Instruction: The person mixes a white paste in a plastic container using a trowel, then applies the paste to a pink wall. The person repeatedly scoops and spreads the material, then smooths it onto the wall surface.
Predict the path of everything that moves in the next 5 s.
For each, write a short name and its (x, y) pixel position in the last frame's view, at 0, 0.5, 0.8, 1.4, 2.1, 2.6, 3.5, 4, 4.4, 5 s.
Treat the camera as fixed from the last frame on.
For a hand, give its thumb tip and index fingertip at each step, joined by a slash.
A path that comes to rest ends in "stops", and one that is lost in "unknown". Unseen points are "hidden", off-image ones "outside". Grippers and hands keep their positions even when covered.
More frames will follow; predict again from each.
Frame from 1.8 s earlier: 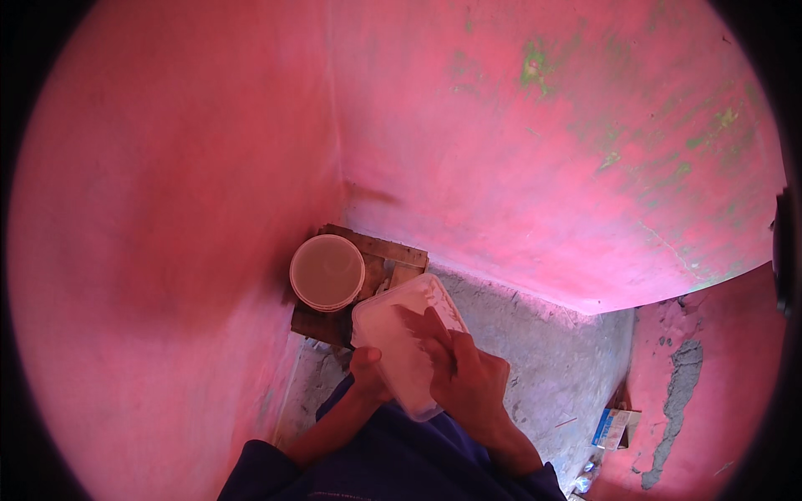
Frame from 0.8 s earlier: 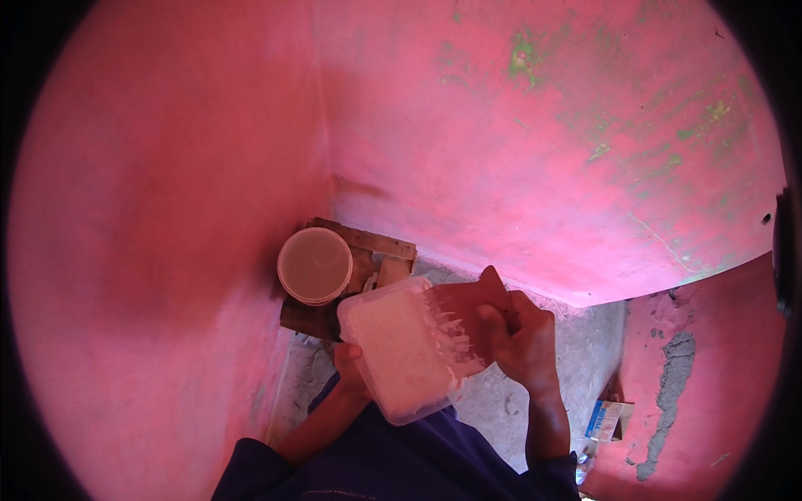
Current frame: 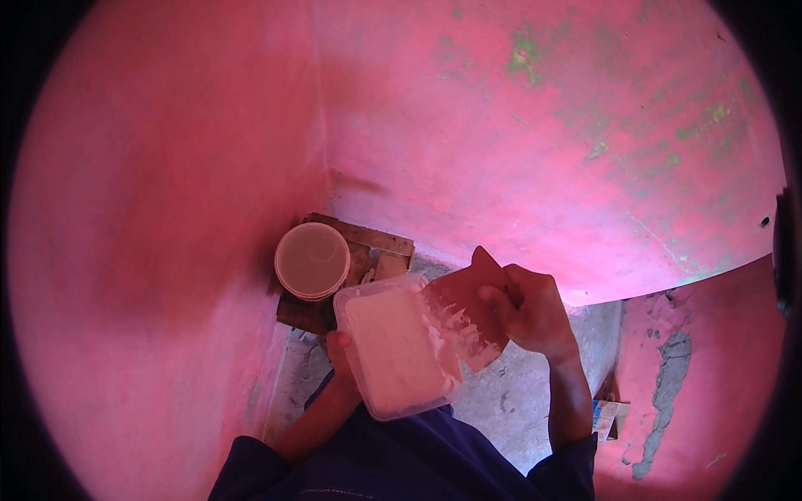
clear rectangular plastic container of paste: (396, 346) (374, 333) (376, 336) (379, 330) (389, 338) (386, 332) (384, 329) (392, 334) (385, 334) (375, 333)
red flat putty scraper: (466, 309) (473, 287) (470, 283) (448, 311) (463, 322) (476, 323) (520, 280) (443, 310) (454, 325) (467, 326)
left hand: (343, 335)/(398, 293) (321, 324)/(375, 282) (320, 325)/(374, 285) (330, 314)/(382, 276) (337, 322)/(390, 278) (337, 321)/(389, 277) (332, 319)/(379, 279) (340, 323)/(387, 284) unknown
right hand: (488, 293)/(497, 289) (491, 270)/(493, 264) (497, 257)/(492, 259) (491, 312)/(474, 311) (498, 345)/(493, 326) (504, 349)/(506, 331) (544, 307)/(539, 291) (467, 283)/(450, 283) (468, 297)/(461, 301) (477, 306)/(477, 309)

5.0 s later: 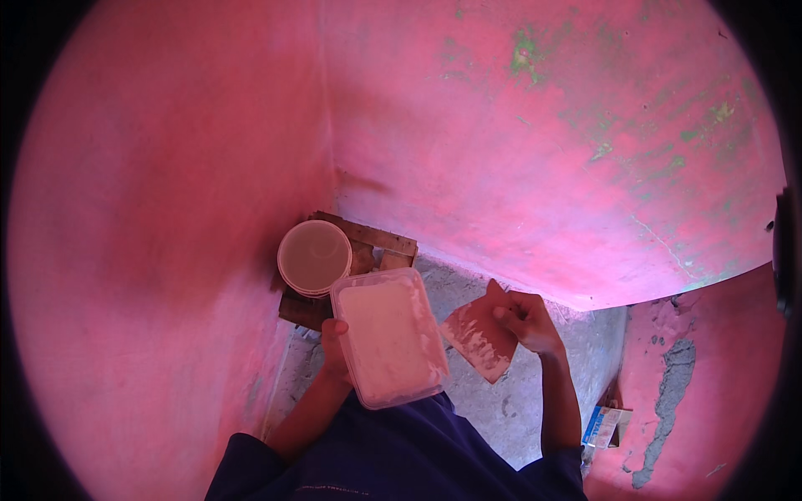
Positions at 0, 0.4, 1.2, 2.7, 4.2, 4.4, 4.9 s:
clear rectangular plastic container of paste: (388, 337) (391, 336) (396, 335) (445, 350) (543, 249) (547, 235) (569, 235)
red flat putty scraper: (482, 331) (528, 282) (476, 333) (560, 292) (605, 217) (621, 197) (617, 174)
left hand: (340, 323)/(385, 291) (340, 322)/(392, 286) (343, 320)/(391, 281) (381, 315)/(436, 295) (511, 213)/(549, 215) (516, 200)/(554, 206) (534, 197)/(574, 201)
right hand: (494, 311)/(494, 314) (562, 299)/(549, 288) (498, 362)/(498, 344) (600, 281)/(589, 263) (620, 239)/(628, 226) (641, 219)/(643, 201) (631, 189)/(628, 170)

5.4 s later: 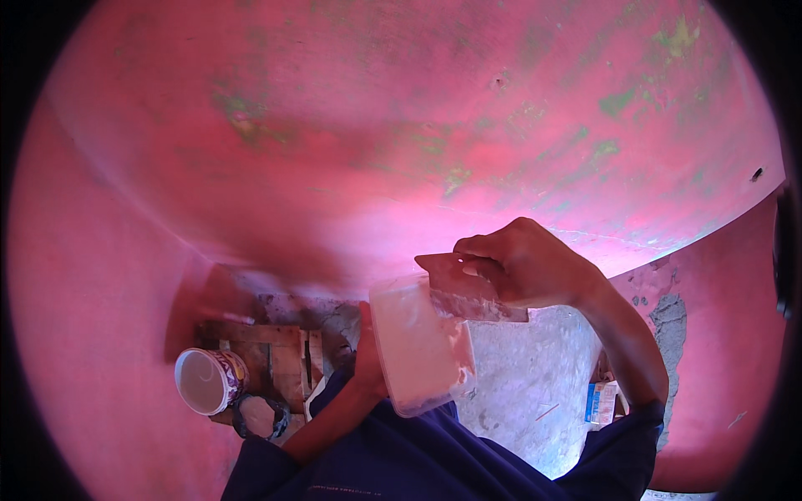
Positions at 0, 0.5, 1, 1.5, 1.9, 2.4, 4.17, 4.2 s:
clear rectangular plastic container of paste: (421, 343) (422, 333) (417, 328) (414, 317) (416, 304) (382, 305) (370, 312) (369, 312)
red flat putty scraper: (467, 288) (481, 318) (477, 338) (477, 319) (512, 261) (589, 188) (606, 229) (599, 214)
left hand: (355, 303)/(422, 294) (375, 299)/(423, 288) (361, 296)/(420, 286) (359, 288)/(412, 269) (364, 281)/(409, 266) (340, 295)/(371, 275) (325, 295)/(370, 279) (326, 294)/(370, 278)
right hand: (475, 270)/(468, 263) (489, 302)/(480, 291) (484, 304)/(471, 303) (503, 301)/(485, 301) (529, 291)/(530, 275) (562, 207)/(579, 195) (597, 243)/(601, 240) (587, 237)/(593, 232)

